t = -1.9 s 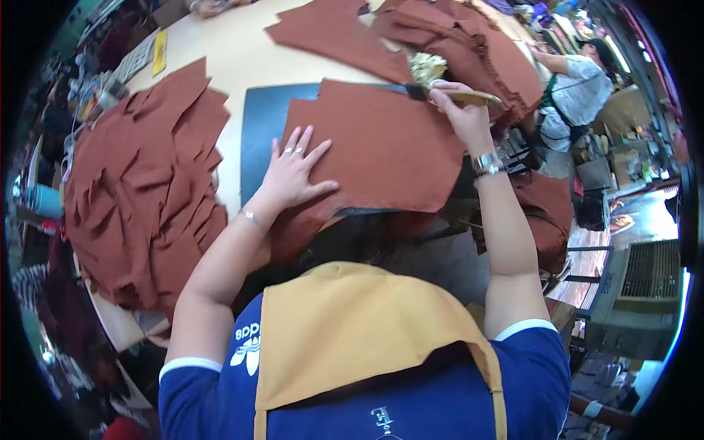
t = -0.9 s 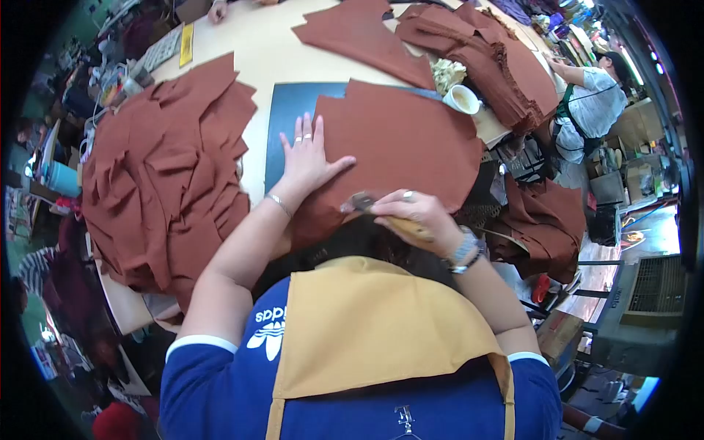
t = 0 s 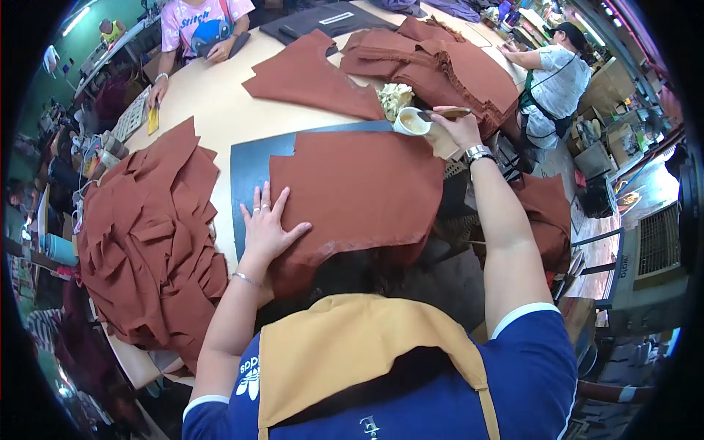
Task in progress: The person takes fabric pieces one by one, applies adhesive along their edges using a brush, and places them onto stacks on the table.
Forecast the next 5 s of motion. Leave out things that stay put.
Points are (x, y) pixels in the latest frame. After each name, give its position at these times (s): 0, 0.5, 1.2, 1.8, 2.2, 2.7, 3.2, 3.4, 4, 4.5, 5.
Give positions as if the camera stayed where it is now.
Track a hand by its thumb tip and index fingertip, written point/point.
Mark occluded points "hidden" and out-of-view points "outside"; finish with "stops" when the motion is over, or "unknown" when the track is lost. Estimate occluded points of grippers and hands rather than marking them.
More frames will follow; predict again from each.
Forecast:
wooden-handled glue brush: (445, 114) (407, 209) (381, 260) (506, 228) (506, 231) (479, 221) (448, 212) (450, 215) (419, 202) (376, 202) (423, 193)
rust-brown fabric piece: (352, 192) (352, 192) (358, 189) (301, 21) (271, 69) (284, 102) stops
rust-brown fabric piece: hidden hidden hidden hidden hidden hidden hidden (116, 230) (235, 238) (244, 252) (284, 247)
left hand: (308, 227)/(284, 189) (309, 227)/(284, 189) (304, 216)/(289, 188) outside (267, 76)/(269, 67) (307, 184)/(302, 171) (115, 228)/(95, 213) (102, 223)/(101, 220) (321, 248)/(310, 214) (219, 245)/(206, 222) (280, 304)/(276, 267)
right hand: (433, 117)/(435, 112) (390, 213)/(386, 206) (369, 265)/(365, 256) (499, 225)/(498, 216) (498, 230)/(498, 223) (471, 219)/(469, 210) (435, 213)/(435, 204) (437, 215)/(437, 207) (392, 210)/(403, 197) (361, 226)/(362, 192) (414, 210)/(414, 195)

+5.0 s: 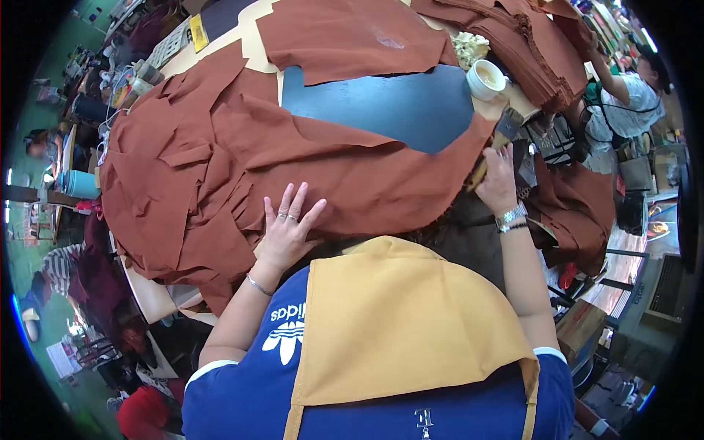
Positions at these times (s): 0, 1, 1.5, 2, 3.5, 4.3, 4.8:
wooden-handled glue brush: (492, 152) (487, 188) (596, 182) (571, 149) (506, 207) (510, 205) (501, 203)
rust-brown fabric piece: (336, 181) (344, 183) (287, 259) (383, 147) (403, 159) (402, 152) (406, 144)
left hand: (319, 243)/(323, 203) (301, 240)/(310, 224) unknown
right hand: (479, 167)/(483, 151) (477, 197)/(474, 187) (542, 189)/(581, 172) (555, 131)/(546, 129) (498, 203)/(501, 194) (501, 207)/(501, 200) (490, 203)/(491, 195)

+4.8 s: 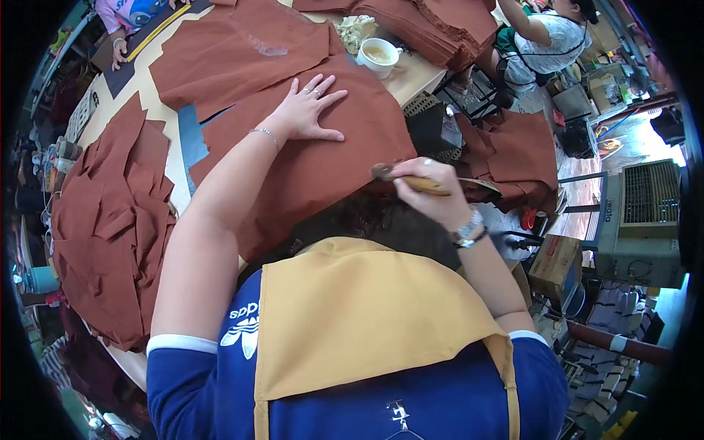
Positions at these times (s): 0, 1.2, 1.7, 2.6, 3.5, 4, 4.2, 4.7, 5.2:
wooden-handled glue brush: (412, 180) (392, 201) (336, 213) (318, 214) (412, 178) (476, 165) (483, 171) (483, 161) (476, 142)
rust-brown fabric piece: (308, 148) (312, 137) (314, 133) (320, 135) (326, 132) (246, 3) outside (200, 54) (200, 54)
left hand: (337, 141)/(344, 91) (297, 168)/(279, 118) (299, 166)/(281, 115) (306, 155)/(297, 105) (273, 139)/(255, 131) outside (103, 33)/(115, 24) (234, 67)/(214, 45) (264, 109)/(248, 89)
right hand: (401, 184)/(400, 176) (380, 206)/(380, 196) (329, 218)/(328, 208) (308, 219)/(301, 212) (398, 180)/(396, 171) (466, 161)/(465, 154) (472, 166)/(473, 158) (472, 158)/(474, 152) (467, 139)/(467, 135)

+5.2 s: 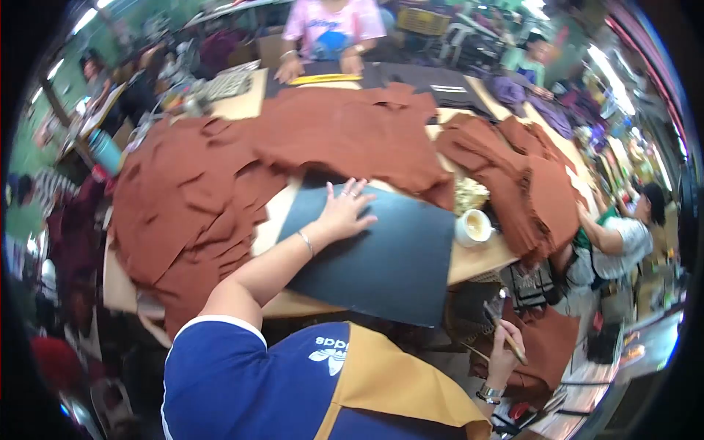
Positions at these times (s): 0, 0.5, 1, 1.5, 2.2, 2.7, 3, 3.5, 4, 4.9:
wooden-handled glue brush: (505, 333) (466, 304) (444, 307) (450, 289) (413, 216) (408, 279) (501, 301) (508, 234) (507, 234) (453, 350)
rust-brown fabric piece: hidden hidden (211, 171) (252, 221) (229, 215) (183, 229) (366, 260) (382, 273) (382, 276) (383, 281)
left hand: (373, 221)/(370, 197) (229, 198)/(217, 180) (228, 161)/(225, 161) (334, 288)/(339, 256) (212, 184)/(210, 181) (68, 114)/(50, 108) (340, 251)/(350, 212) (334, 290)/(348, 236) unknown
right hand: (500, 328)/(501, 325) (457, 299)/(455, 292) (428, 303)/(432, 298) (428, 289)/(441, 281) (390, 226)/(396, 221) (351, 306)/(380, 286) (481, 306)/(493, 301) (499, 233)/(500, 230) (496, 234)/(498, 230) (444, 346)/(449, 340)

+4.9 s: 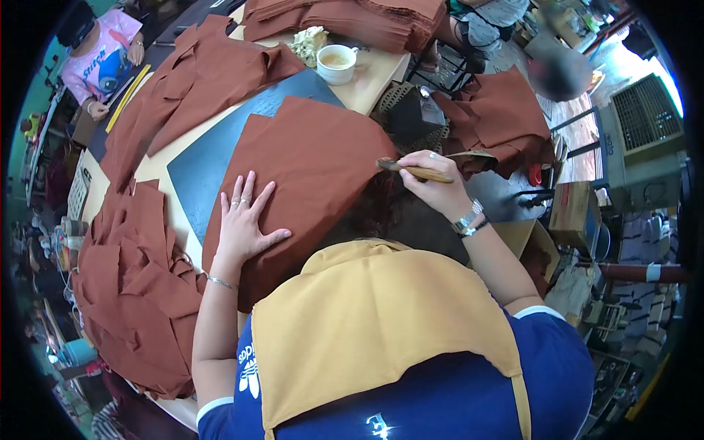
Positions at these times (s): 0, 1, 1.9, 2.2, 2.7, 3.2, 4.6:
wooden-handled glue brush: (416, 170) (401, 173) (394, 187) (387, 194) (367, 207) (346, 211) (410, 151)
rust-brown fabric piece: (299, 176) (300, 163) (293, 168) (291, 165) (296, 161) (300, 157) (299, 143)
left hand: (291, 235)/(271, 184) (288, 190)/(284, 142) (286, 199)/(261, 156) (288, 194)/(262, 151) unknown
right hand: (405, 174)/(403, 166) (392, 182)/(389, 174) (381, 194)/(379, 185) (374, 201)/(371, 192) (362, 214)/(357, 206) (337, 217)/(332, 207) (399, 155)/(393, 144)

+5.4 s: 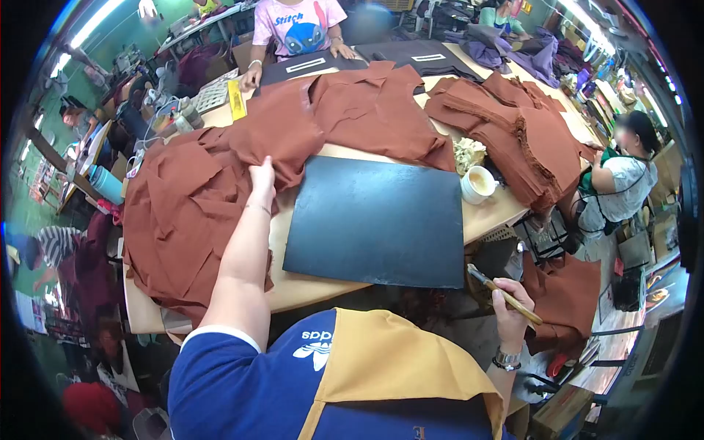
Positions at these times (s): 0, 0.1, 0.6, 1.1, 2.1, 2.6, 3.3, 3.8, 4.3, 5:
wooden-handled glue brush: (504, 295) (503, 293) (491, 278) (489, 282) (444, 232) (506, 266) (505, 294) (466, 242) (508, 195) (506, 201)
rust-brown fabric piece: hidden hidden hidden (184, 176) (379, 240) (409, 253) (383, 236) (351, 218) (402, 245) (398, 247)
left hand: (269, 154)/(262, 154) (274, 166)/(251, 169) (193, 191)/(163, 184) (170, 172)/(169, 171) (353, 229)/(350, 207) (361, 250)/(350, 238) (343, 196)/(337, 192) (328, 206)/(321, 174) (385, 254)/(391, 220) (399, 267)/(394, 222)
right hand: (496, 292)/(497, 283) (495, 290)/(496, 282) (482, 278)/(483, 268) (483, 282)/(483, 272) (413, 250)/(437, 229) (485, 259)/(502, 259) (504, 283)/(508, 290) (438, 254)/(454, 247) (503, 196)/(506, 190) (500, 203)/(505, 197)

